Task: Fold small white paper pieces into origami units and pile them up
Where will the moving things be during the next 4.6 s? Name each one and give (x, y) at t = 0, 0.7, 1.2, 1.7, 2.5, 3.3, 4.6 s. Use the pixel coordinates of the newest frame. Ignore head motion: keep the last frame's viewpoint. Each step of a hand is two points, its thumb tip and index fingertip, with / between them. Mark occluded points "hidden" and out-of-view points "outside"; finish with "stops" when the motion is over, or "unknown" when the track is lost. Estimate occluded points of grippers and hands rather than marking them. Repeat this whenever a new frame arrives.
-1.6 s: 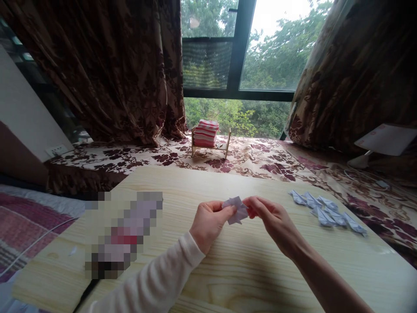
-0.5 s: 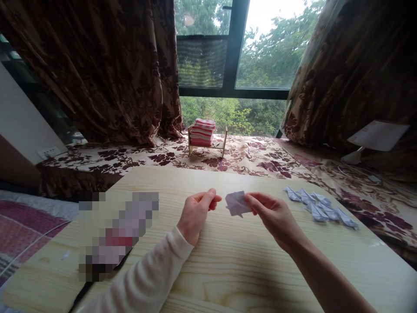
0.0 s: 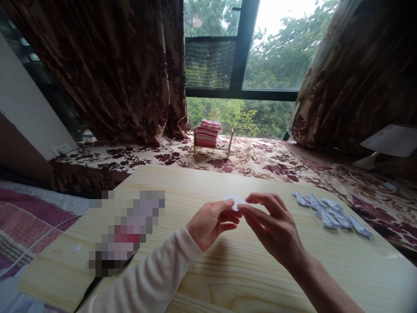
small white folded paper: (235, 203) (231, 223) (234, 224) stops
left hand: (235, 199)/(241, 209) (225, 221)/(229, 217) (232, 237)/(235, 238) (231, 237)/(235, 238) (229, 237)/(236, 239) (232, 234)/(236, 238) (232, 234)/(237, 237)
right hand: (248, 214)/(237, 208) (242, 232)/(235, 234) (241, 236)/(238, 242) (239, 237)/(238, 244) (237, 228)/(243, 240) (236, 229)/(242, 239) (242, 236)/(240, 245)

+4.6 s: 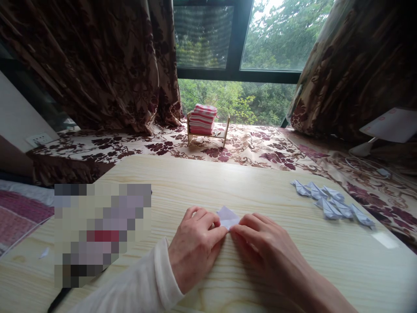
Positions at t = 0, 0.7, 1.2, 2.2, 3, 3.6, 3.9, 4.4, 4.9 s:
left hand: (225, 233)/(230, 235) (225, 234)/(228, 238) (226, 234)/(227, 239) (225, 239)/(232, 233) (219, 240)/(229, 232) (219, 241)/(228, 228) stops
right hand: (237, 234)/(234, 243) (233, 226)/(236, 236) (234, 226)/(237, 237) (243, 248)/(230, 241) (253, 248)/(233, 232) (236, 243)/(229, 241) (245, 216)/(234, 212) (233, 215)/(235, 220) (233, 217)/(230, 221)

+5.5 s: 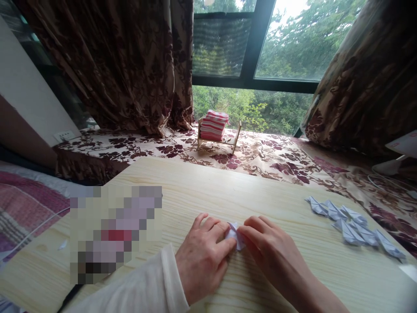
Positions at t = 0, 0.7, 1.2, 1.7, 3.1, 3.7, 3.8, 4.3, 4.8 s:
left hand: (226, 255)/(238, 247) (231, 232)/(235, 227) (229, 232)/(231, 229) (225, 232)/(235, 225) (227, 234)/(229, 233) (221, 235)/(229, 234) (221, 237)/(230, 236) (229, 237)/(228, 237) (224, 237)/(229, 239)
right hand: (242, 236)/(239, 243) (244, 236)/(243, 245) (243, 237)/(241, 246) (244, 239)/(243, 248) (266, 239)/(250, 241) (249, 249)/(239, 250) (249, 250)/(239, 247) (243, 253)/(237, 244) (243, 247)/(238, 243)

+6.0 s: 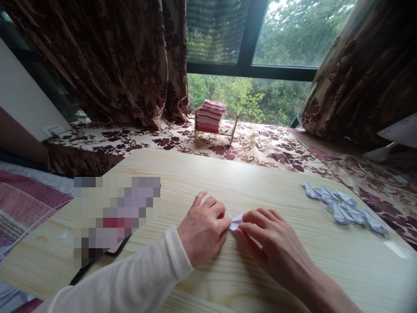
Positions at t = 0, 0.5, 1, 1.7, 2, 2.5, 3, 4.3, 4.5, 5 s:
left hand: (229, 228)/(234, 226) (231, 229)/(233, 226) (229, 225)/(234, 224) (229, 232)/(237, 229) (229, 232)/(236, 230) (229, 231)/(236, 229) (230, 232)/(236, 231) (243, 254)/(244, 230) stops
right hand: (241, 229)/(241, 239) (241, 222)/(244, 233) (241, 221)/(245, 234) (256, 230)/(247, 230) (255, 234)/(242, 228) (261, 236)/(248, 236) (260, 244)/(246, 237) (248, 221)/(242, 224) (248, 222)/(242, 225) (247, 222)/(243, 228)

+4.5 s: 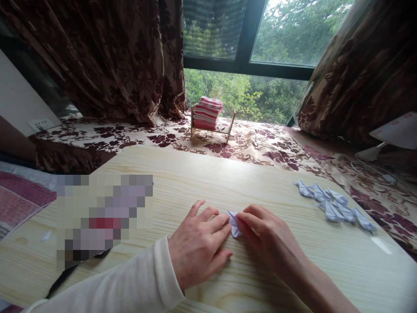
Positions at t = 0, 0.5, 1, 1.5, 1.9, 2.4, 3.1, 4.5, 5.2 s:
left hand: (235, 252)/(236, 229) (235, 251)/(238, 229) (234, 252)/(238, 230) (234, 254)/(235, 235) (235, 252)/(233, 234) (236, 251)/(236, 233) (229, 236)/(236, 226) (223, 235)/(231, 234) (227, 237)/(233, 231)
right hand: (241, 221)/(234, 224) (239, 222)/(236, 227) (238, 226)/(240, 233) (241, 232)/(238, 236) (256, 238)/(234, 230) (264, 240)/(241, 235) (240, 229)/(234, 224) (240, 229)/(235, 236) (237, 229)/(237, 237)

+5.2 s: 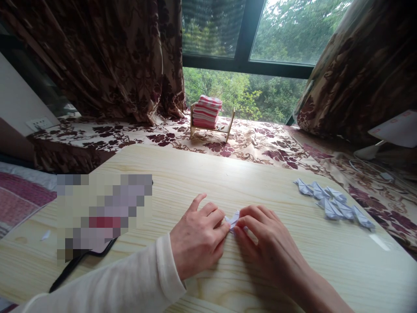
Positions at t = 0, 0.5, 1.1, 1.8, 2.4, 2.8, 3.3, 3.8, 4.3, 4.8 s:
right hand: (237, 226)/(237, 235) (239, 223)/(240, 230) (239, 222)/(240, 231) (241, 220)/(243, 226) (248, 239)/(234, 225) (247, 242)/(234, 226) (261, 251)/(241, 228) (252, 228)/(244, 225) (247, 225)/(250, 237) (259, 241)/(244, 223)

